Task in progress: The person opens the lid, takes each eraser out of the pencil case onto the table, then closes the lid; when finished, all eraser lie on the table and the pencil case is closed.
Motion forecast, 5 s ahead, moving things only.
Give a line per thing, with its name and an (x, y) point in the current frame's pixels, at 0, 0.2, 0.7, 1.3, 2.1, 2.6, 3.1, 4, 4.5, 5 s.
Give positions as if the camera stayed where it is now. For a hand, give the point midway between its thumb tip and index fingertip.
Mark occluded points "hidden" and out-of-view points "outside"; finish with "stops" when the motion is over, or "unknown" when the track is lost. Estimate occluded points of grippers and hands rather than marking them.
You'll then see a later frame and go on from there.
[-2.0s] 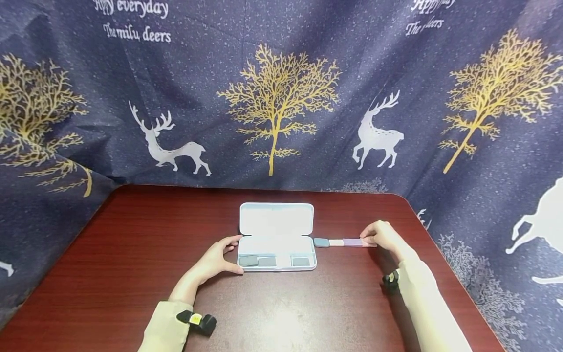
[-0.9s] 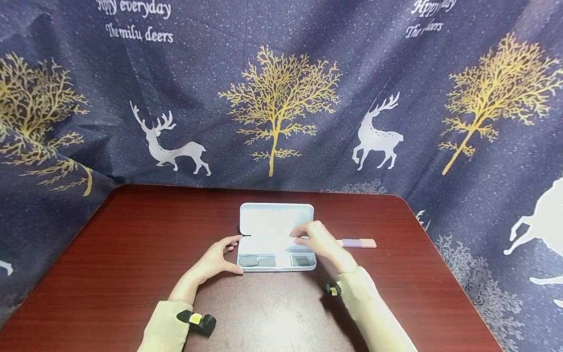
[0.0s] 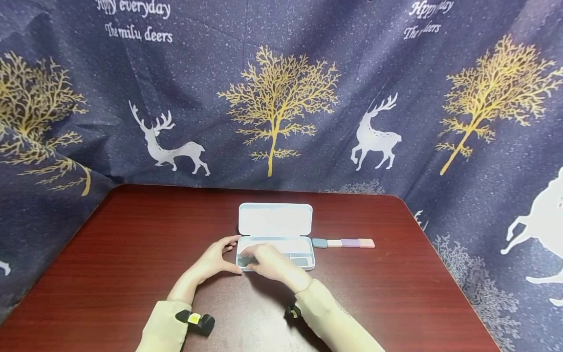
gray eraser: (245, 260) (245, 261) (245, 260) (245, 261) (246, 261) (246, 261) (246, 262) (287, 240) (322, 245) (323, 254)
right hand: (242, 263) (241, 263) (243, 262) (245, 259) (245, 260) (245, 262) (245, 262) (285, 239) (319, 244) (322, 255)

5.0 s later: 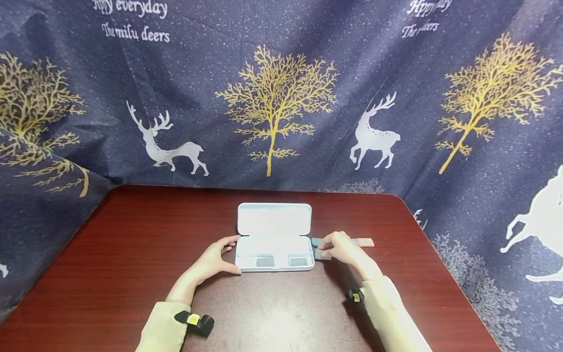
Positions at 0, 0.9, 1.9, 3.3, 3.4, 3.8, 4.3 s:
right hand: (321, 254) (317, 250) (286, 250) (262, 262) stops

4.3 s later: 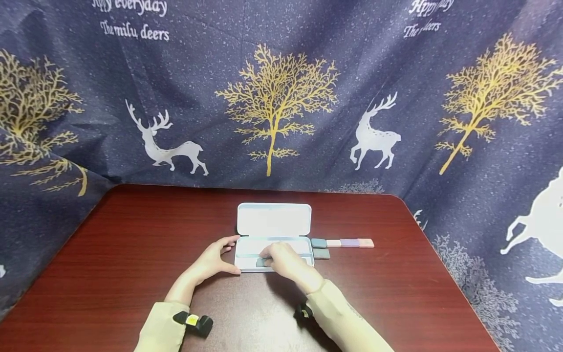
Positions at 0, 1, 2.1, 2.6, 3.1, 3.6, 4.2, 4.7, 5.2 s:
gray eraser: (263, 262) (263, 262) (334, 246) (338, 255) stops
right hand: (262, 260) (262, 262) (331, 247) (336, 255) (334, 251) (334, 251) (328, 247) (306, 256) (294, 262)

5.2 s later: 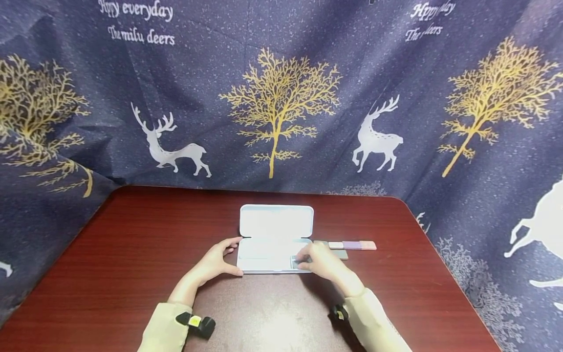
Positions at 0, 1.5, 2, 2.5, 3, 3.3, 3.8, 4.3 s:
gray eraser: (298, 264) (299, 264) (299, 264) (299, 264) (308, 255) (337, 251) (359, 257) (357, 257)
right hand: (297, 264) (297, 262) (300, 263) (299, 264) (307, 255) (331, 248) (357, 258) (355, 257)

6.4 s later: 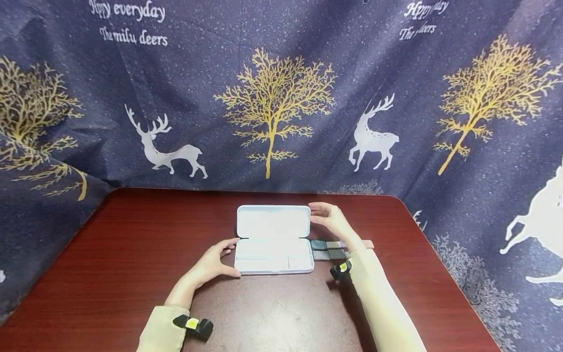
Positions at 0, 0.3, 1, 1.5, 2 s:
light blue pencil case: (274, 240) (274, 240) (274, 244) (274, 253) (274, 254)
right hand: (308, 212) (306, 211) (310, 217) (309, 243) (307, 248)

